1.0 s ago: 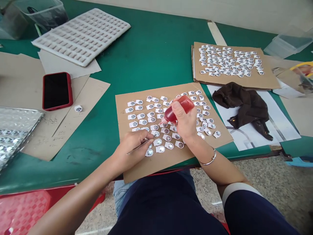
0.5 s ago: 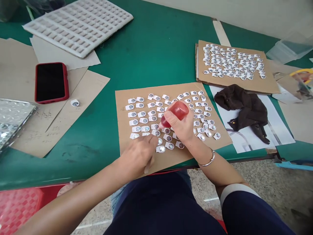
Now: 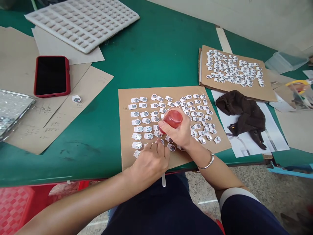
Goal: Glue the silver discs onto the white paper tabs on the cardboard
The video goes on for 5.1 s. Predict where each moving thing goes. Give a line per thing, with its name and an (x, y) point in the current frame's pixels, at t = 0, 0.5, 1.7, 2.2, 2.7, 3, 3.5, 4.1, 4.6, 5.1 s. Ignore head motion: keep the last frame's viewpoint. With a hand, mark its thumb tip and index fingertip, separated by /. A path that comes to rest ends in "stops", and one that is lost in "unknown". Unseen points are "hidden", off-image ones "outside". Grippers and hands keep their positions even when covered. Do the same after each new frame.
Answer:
red glue squeeze bottle: (171, 121) (169, 122) (170, 119) (172, 118) (172, 119) (172, 120) (187, 137) (184, 136) stops
metal tweezers: (163, 168) (162, 169) (162, 168) (162, 167) (153, 150) (152, 134) (144, 130) stops
left hand: (160, 151)/(161, 154) (159, 151)/(161, 154) (159, 150)/(161, 156) (159, 150)/(161, 154) (153, 144)/(158, 147) (158, 135)/(154, 143) (155, 135)/(154, 137) stops
right hand: (159, 124)/(166, 118) (157, 124)/(165, 118) (157, 120)/(166, 116) (159, 120)/(169, 115) (160, 121)/(169, 117) (159, 122)/(169, 117) (177, 134)/(183, 129) (175, 133)/(181, 129) (174, 135)/(180, 130) (173, 136)/(180, 131)

